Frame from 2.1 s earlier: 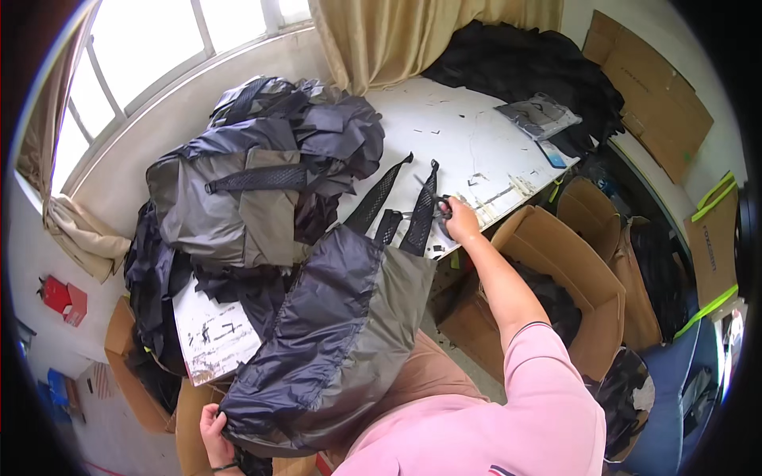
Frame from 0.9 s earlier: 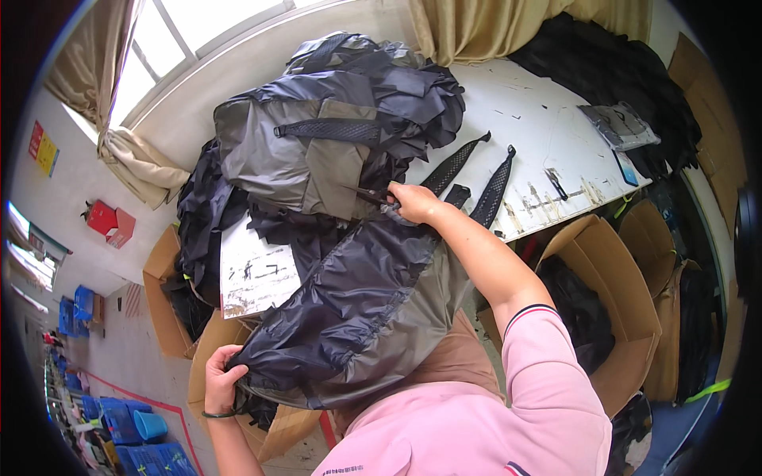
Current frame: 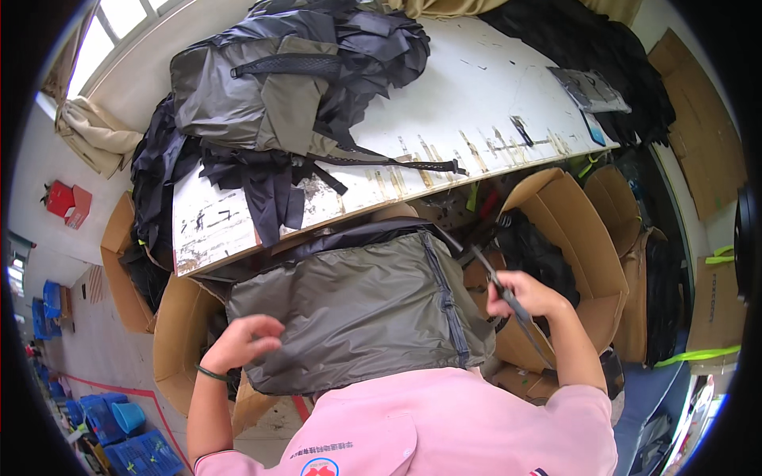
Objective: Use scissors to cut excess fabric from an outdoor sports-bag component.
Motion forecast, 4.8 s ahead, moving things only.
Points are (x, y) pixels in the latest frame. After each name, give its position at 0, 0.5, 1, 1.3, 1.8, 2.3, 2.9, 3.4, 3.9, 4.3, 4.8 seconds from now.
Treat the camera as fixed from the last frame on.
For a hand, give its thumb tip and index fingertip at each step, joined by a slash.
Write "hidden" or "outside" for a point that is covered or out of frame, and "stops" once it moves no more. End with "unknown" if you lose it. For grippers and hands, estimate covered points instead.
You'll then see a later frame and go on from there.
black-handled scissors: (500, 288) (429, 217) (460, 227) (425, 246) (456, 232) (486, 239) (478, 241) (478, 240) (460, 229) (456, 221) (408, 240)
left hand: (280, 348)/(280, 331) (388, 254)/(387, 239) (431, 260)/(428, 251) (436, 256)/(435, 253) (439, 266)/(435, 254) (430, 257)/(431, 255) (431, 263)/(434, 257) (432, 264)/(433, 260) (437, 262)/(441, 254) (294, 277)/(288, 267) (293, 301)/(292, 295)
right hand: (493, 311)/(496, 304) (426, 239)/(427, 230) (451, 251)/(455, 241) (444, 252)/(442, 241) (449, 252)/(446, 239) (515, 243)/(513, 229) (503, 242)/(501, 232) (504, 239)/(500, 229) (452, 258)/(457, 238) (457, 245)/(461, 233) (414, 259)/(419, 226)

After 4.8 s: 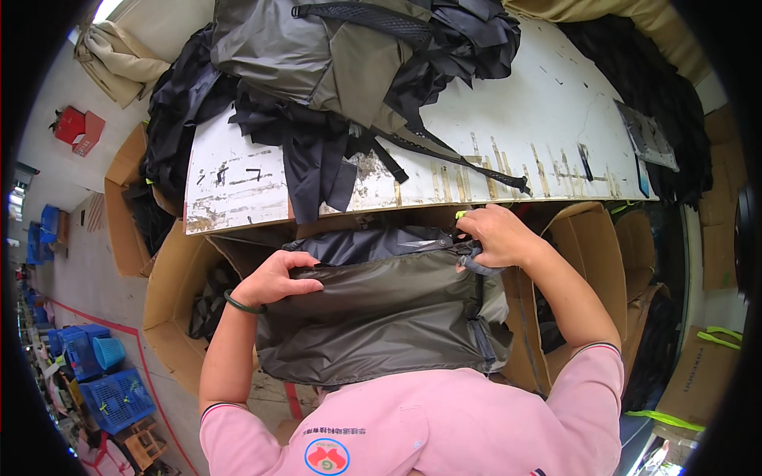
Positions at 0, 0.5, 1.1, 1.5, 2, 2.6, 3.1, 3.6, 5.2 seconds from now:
black-handled scissors: (458, 248) (447, 250) (449, 248) (397, 256) (378, 262) (376, 265) (386, 266) (421, 262) (314, 243)
olive and navy bag component: (381, 309) (383, 308) (381, 309) (375, 312) (372, 314) (369, 318) (368, 317) (360, 314) (353, 327)
left hand: (321, 290)/(319, 281) (319, 293)/(317, 282) (320, 292)/(316, 281) (323, 293)/(319, 281) (324, 296)/(325, 282) (326, 299)/(327, 282) (325, 297)/(324, 278) (281, 282)/(290, 267) (284, 309)/(274, 298)
right hand: (460, 269)/(472, 235) (454, 271)/(463, 240) (456, 265)/(465, 241) (414, 285)/(423, 252) (396, 290)/(407, 256) (392, 295)/(405, 259) (396, 286)/(408, 261) (413, 279)/(428, 259) (314, 277)/(319, 255)

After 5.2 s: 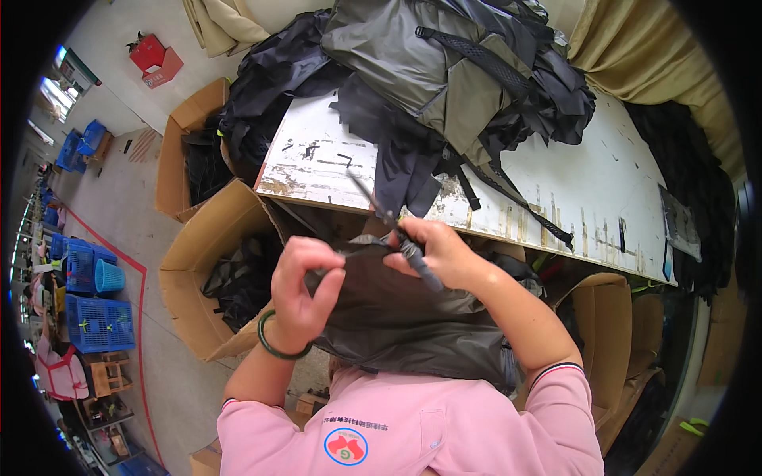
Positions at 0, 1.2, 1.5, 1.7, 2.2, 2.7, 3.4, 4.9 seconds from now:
black-handled scissors: (399, 236) (646, 334) (523, 366) (506, 378) (554, 324) (543, 321) (546, 302) (529, 300)
olive and navy bag component: (411, 319) (487, 281) (430, 317) (449, 321) (462, 330) (459, 334) (462, 333) (442, 332)
left hand: (359, 284)/(355, 271) (206, 210)/(216, 171) (407, 274)/(414, 248) (500, 271)/(501, 255) (502, 308)/(518, 299) (499, 315)/(516, 305) (488, 305)/(499, 285) (460, 298)/(461, 294)
right hand: (390, 265)/(398, 248) (613, 331)/(617, 326) (504, 372)/(508, 372) (493, 380)/(500, 376) (546, 345)/(565, 333) (555, 341)/(562, 329) (531, 314)/(541, 307) (545, 313)/(550, 302)

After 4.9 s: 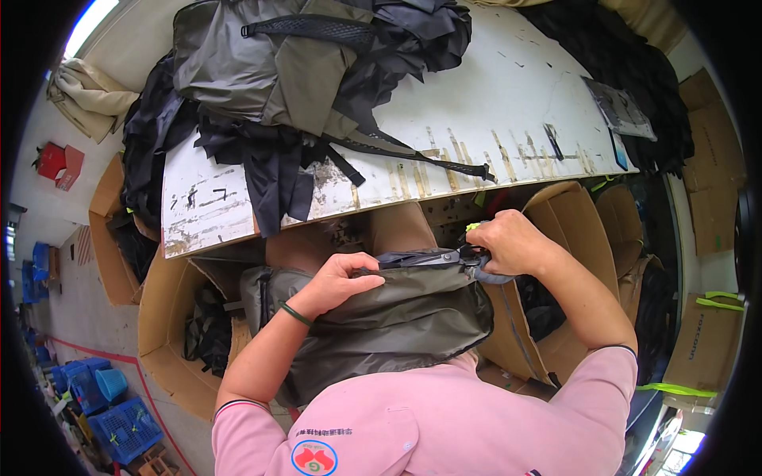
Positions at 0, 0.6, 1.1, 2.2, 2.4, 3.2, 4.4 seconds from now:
black-handled scissors: (462, 255) (447, 258) (449, 260) (482, 240) (464, 229) (295, 268) (362, 87)
olive and navy bag component: (375, 324) (374, 325) (372, 325) (361, 314) (352, 313) (288, 345) (159, 339)
left hand: (380, 282)/(381, 277) (381, 287)/(382, 280) (383, 287)/(384, 281) (271, 281)/(264, 277) (264, 279)/(260, 269) (261, 295)/(261, 279) (136, 389)/(133, 382)
right hand: (486, 262)/(487, 249) (466, 278)/(474, 251) (468, 278)/(476, 254) (499, 247)/(497, 235) (480, 241)/(478, 228) (323, 280)/(322, 257) (332, 98)/(358, 95)

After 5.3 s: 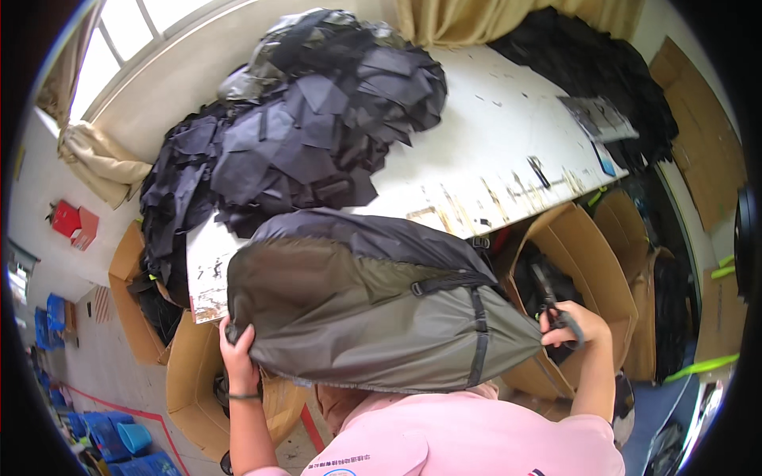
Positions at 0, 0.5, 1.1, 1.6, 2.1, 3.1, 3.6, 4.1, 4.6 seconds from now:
black-handled scissors: (551, 307) (450, 273) (538, 243) (458, 266) (449, 273) (355, 323) (346, 327) (342, 330) (344, 332)
olive and navy bag component: (375, 303) (379, 339) (388, 343) (382, 345) (369, 348) (349, 365) (347, 365) (343, 366) (343, 369)
left hand: (251, 329)/(236, 311) (282, 356)/(268, 332) (281, 358)/(279, 346) (275, 372)/(274, 356) (288, 358)/(289, 342) (293, 368)/(292, 352) (292, 368)/(295, 346) stops
right hand: (545, 346)/(549, 330) (450, 291)/(456, 275) (527, 260)/(532, 249) (449, 288)/(452, 276) (446, 295)/(457, 271) (373, 349)/(376, 312) (365, 352)/(368, 315) stops

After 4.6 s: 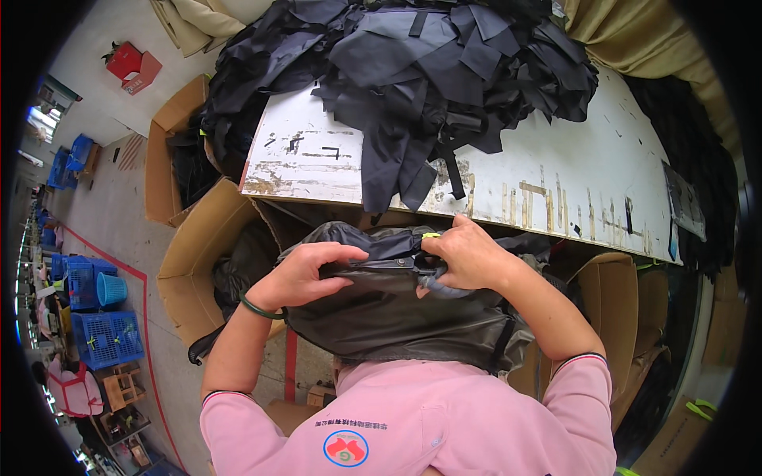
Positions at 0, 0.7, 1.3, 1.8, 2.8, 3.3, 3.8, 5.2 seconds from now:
black-handled scissors: (416, 264) (463, 264) (454, 241) (442, 267) (411, 254) hidden (712, 310) (561, 304)
olive and navy bag component: (402, 303) (393, 295) (395, 307) (415, 307) (411, 324) (352, 115) (527, 156) (452, 323)
left hand: (348, 285)/(365, 256) (334, 256)/(335, 236) (361, 252)/(366, 251) (368, 277)/(378, 259) (385, 278)/(384, 255) (440, 311)/(436, 306) (107, 233)/(106, 201) (515, 300)/(530, 289)
right hand: (423, 296)/(443, 262) (455, 277)/(469, 264) (427, 272)/(436, 252) (431, 288)/(445, 267) (404, 284)/(415, 253) unknown

